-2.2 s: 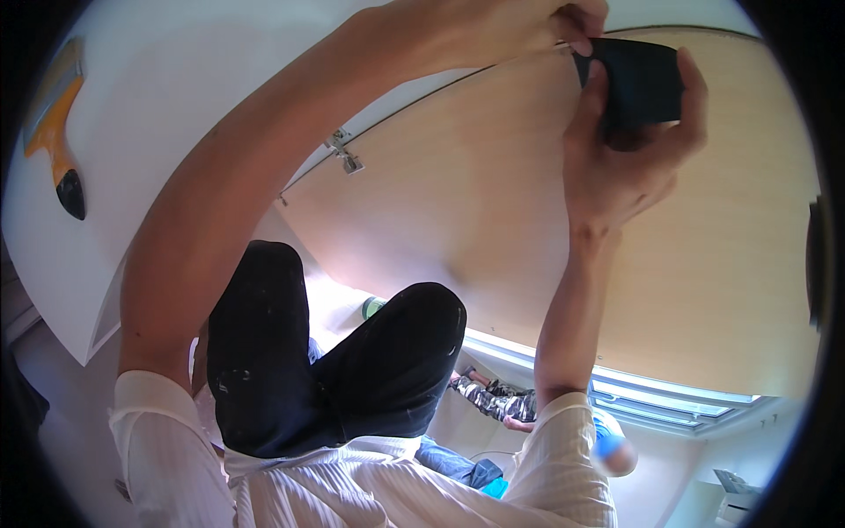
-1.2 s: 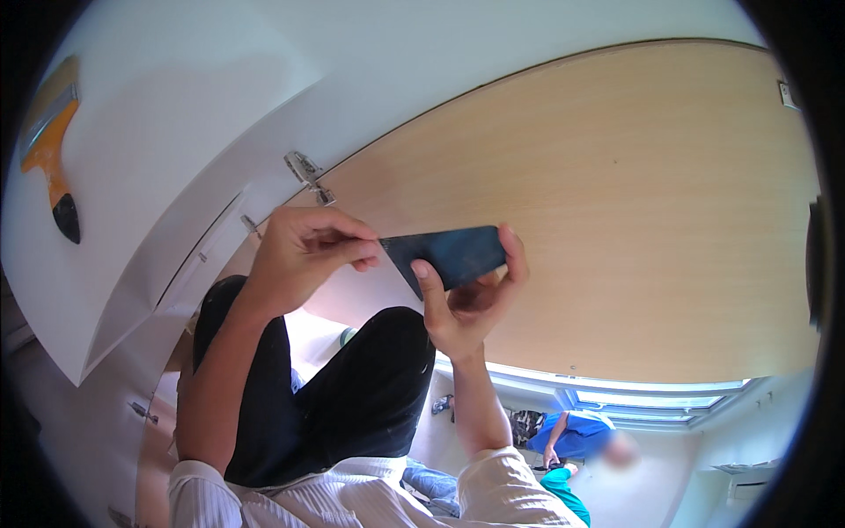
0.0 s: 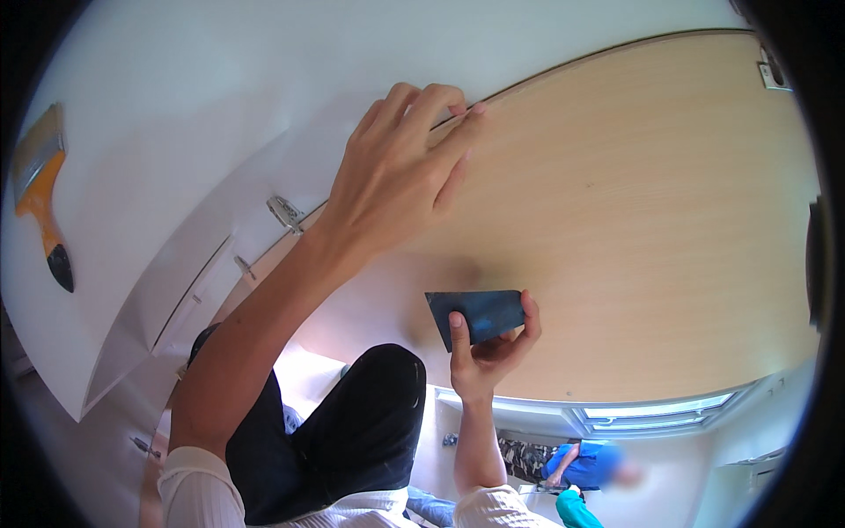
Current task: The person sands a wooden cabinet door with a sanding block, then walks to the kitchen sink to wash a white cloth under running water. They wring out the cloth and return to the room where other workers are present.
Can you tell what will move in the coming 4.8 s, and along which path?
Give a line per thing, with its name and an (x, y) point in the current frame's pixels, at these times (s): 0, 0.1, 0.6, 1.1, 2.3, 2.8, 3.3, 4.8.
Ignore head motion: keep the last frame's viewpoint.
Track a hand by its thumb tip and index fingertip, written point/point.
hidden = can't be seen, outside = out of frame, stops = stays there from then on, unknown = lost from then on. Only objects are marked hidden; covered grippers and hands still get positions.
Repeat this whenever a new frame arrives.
dark blue putty scraper: (475, 314) (475, 314) (480, 324) (484, 329) (483, 328) (564, 295) (666, 188) (663, 96)
left hand: (465, 145)/(498, 105) (486, 135)/(526, 88) (529, 136)/(566, 80) (567, 85)/(582, 58) (559, 34)/(553, 29) (574, 43)/(564, 36) (520, 27)/(507, 28) (532, 117)/(571, 55)
right hand: (453, 317)/(524, 292) (454, 318)/(525, 292) (458, 325)/(529, 299) (465, 332)/(529, 307) (468, 329)/(529, 308) (529, 294)/(633, 287) (637, 177)/(740, 184) (634, 81)/(727, 92)

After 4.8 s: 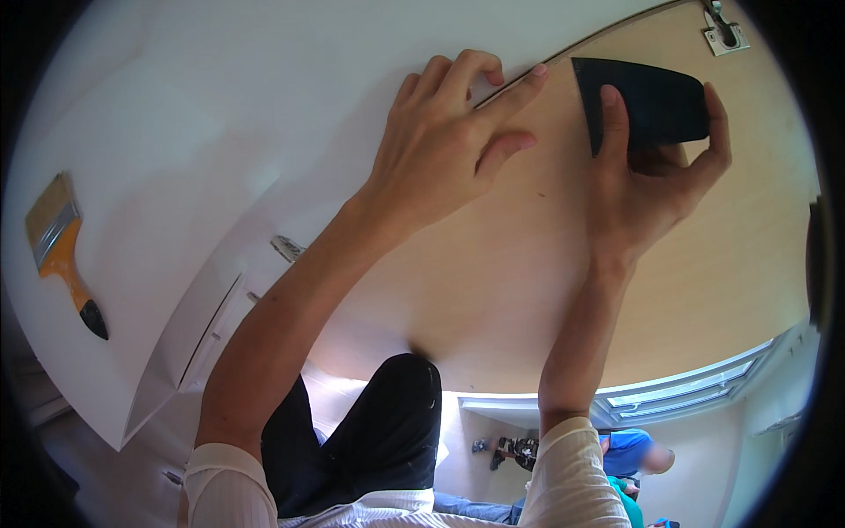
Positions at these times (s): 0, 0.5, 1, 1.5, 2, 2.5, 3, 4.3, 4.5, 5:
dark blue putty scraper: (636, 104) (637, 106) (636, 109) (631, 106) (624, 105) (628, 105) (635, 106) (627, 107) (613, 102) (627, 108)
right hand: (608, 95)/(697, 87) (608, 93)/(702, 93) (610, 96)/(702, 95) (605, 93)/(702, 93) (605, 92)/(700, 91) (605, 92)/(697, 90) (611, 94)/(704, 97) (599, 90)/(700, 94) (591, 91)/(689, 84) (601, 93)/(696, 93)

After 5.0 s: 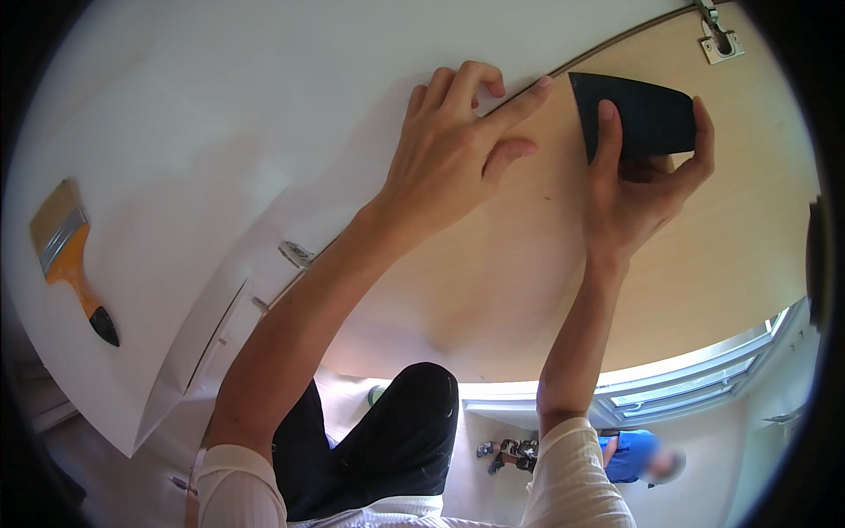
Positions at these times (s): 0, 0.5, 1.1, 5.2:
dark blue putty scraper: (630, 116) (622, 113) (670, 139) hidden
left hand: (522, 147)/(545, 89) (526, 148)/(536, 82) (562, 85)/(555, 61) (101, 383)/(104, 395)
right hand: (606, 102)/(694, 101) (604, 106)/(684, 95) (660, 120)/(730, 150) unknown

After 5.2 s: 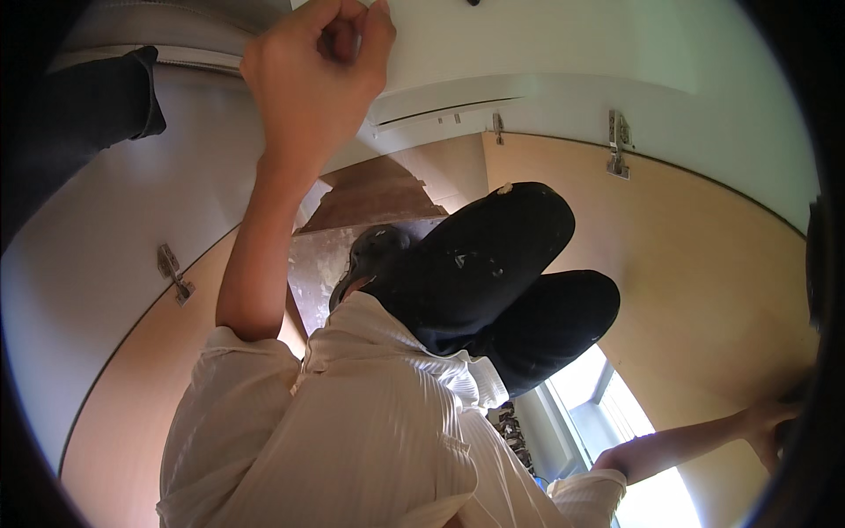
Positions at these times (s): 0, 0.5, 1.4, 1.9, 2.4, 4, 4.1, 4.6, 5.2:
dark blue putty scraper: hidden hidden hidden hidden (761, 348) (392, 145) (390, 144) (384, 142) (379, 142)
left hand: (385, 13)/(366, 29) (388, 9)/(368, 31) outside/(349, 30) (355, 1)/outside outside (384, 189)/(359, 183) (385, 187)/(360, 181) (388, 167)/(368, 165) (393, 158)/(374, 156)

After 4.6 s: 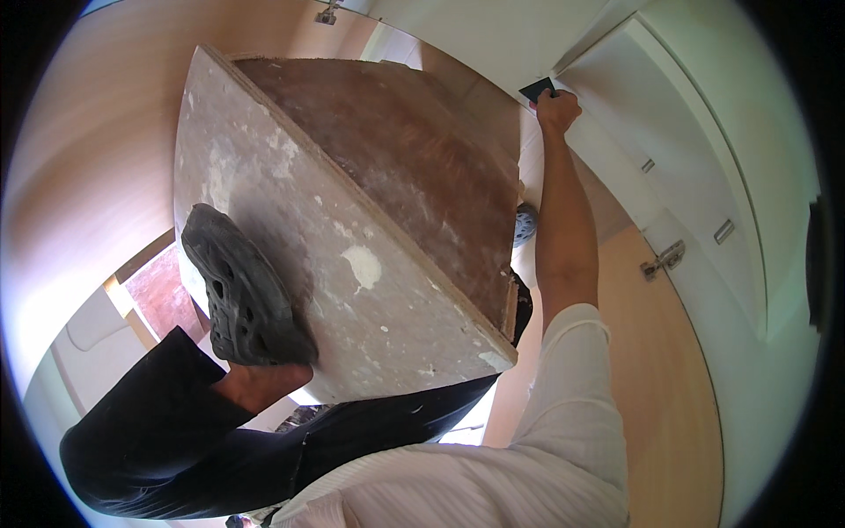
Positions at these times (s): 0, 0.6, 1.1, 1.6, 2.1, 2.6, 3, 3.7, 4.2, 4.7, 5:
dark blue putty scraper: (539, 92) (534, 84) (452, 60) (507, 114) (157, 492) hidden hidden hidden hidden hidden hidden
right hand: (549, 89)/(551, 98) (544, 83)/(539, 90) (469, 58)/(463, 57) (558, 149)/(528, 112) outside unknown

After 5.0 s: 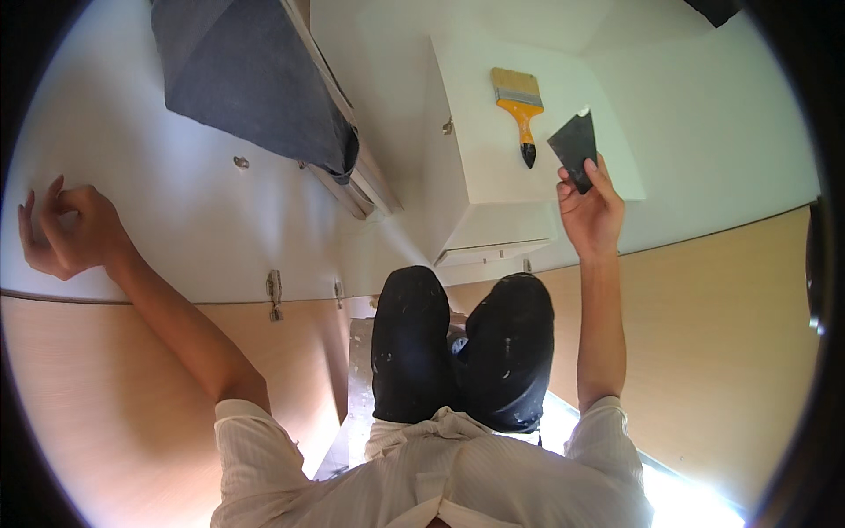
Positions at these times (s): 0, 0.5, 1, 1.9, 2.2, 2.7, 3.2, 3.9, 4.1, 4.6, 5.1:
dark blue putty scraper: (576, 149) (606, 57) hidden hidden hidden hidden hidden hidden hidden hidden hidden
left hand: (50, 204)/(61, 186) (104, 213)/(95, 193) (121, 249)/(108, 229) outside outside (534, 510)/(533, 505) (577, 498)/(572, 494) (613, 507)/(604, 505) (606, 513)/(602, 507) (597, 524)/(593, 522) (607, 525)/(606, 522)
right hand: (593, 167)/(581, 150) (642, 80)/(620, 9) unknown

